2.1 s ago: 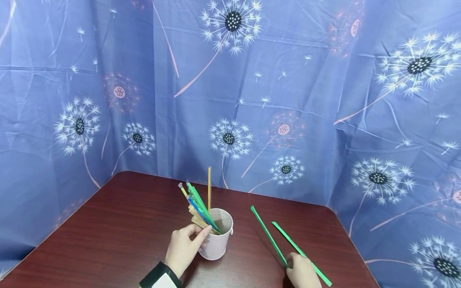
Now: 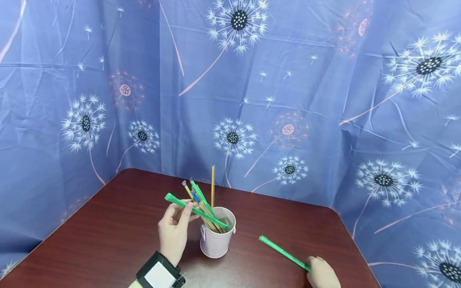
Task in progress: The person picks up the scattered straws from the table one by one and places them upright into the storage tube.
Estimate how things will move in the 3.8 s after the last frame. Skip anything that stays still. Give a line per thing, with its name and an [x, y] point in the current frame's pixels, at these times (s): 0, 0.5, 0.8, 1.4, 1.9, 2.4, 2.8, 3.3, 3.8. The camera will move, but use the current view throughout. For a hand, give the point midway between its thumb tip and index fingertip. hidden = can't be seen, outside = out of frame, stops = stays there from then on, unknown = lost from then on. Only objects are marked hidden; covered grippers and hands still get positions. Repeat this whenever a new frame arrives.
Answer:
green wrapped straw: [197, 210] [207, 220] [206, 222] [205, 218] [205, 218] [205, 218] [205, 218] hidden hidden
green wrapped straw: [287, 255] [284, 259] [283, 260] [279, 246] [260, 236] [236, 245] [232, 243] [209, 213] [203, 211]
left hand: [194, 203] [211, 218] [213, 224] [217, 230] [233, 233] [233, 227] [232, 226] [203, 201] [199, 205]
right hand: [310, 270] [310, 272] [308, 272] [296, 269] [267, 258] [246, 267] [243, 267] [249, 265] [257, 262]

